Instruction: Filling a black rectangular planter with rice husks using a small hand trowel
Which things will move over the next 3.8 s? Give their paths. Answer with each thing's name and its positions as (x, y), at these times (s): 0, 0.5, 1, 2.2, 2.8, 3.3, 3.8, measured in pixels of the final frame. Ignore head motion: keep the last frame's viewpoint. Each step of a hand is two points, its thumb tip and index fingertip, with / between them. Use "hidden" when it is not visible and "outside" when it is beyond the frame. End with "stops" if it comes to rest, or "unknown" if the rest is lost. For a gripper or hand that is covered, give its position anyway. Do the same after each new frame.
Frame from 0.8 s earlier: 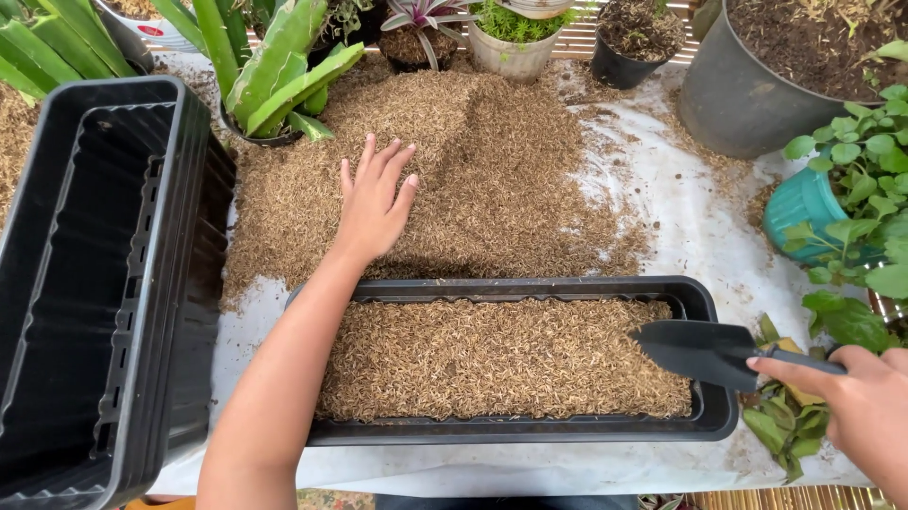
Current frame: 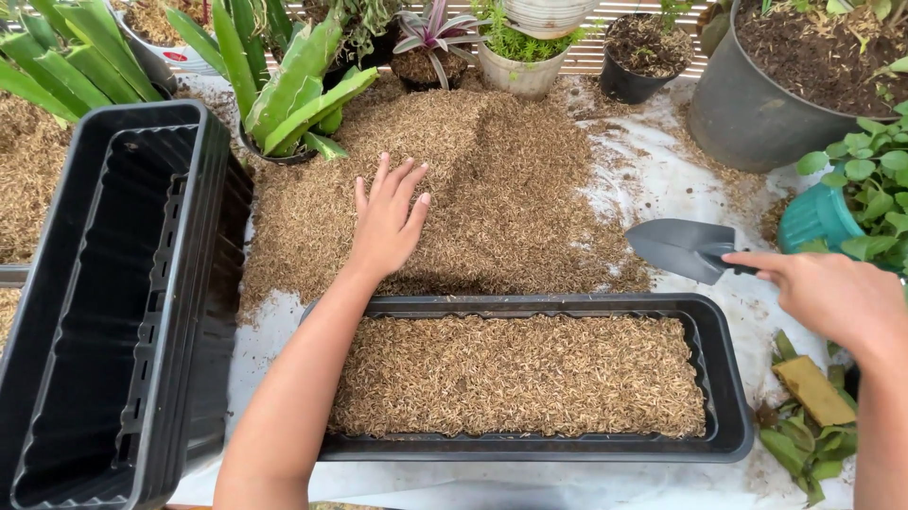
small black hand trowel: (698, 254) (584, 226) (548, 223) (692, 330) (685, 388) (681, 414) (711, 414)
right hand: (781, 271)/(732, 256) (629, 227)/(598, 230) (558, 223)/(535, 223) (804, 378)/(727, 349) (753, 448)/(766, 418) (738, 486)/(718, 491) (754, 489)/(740, 497)

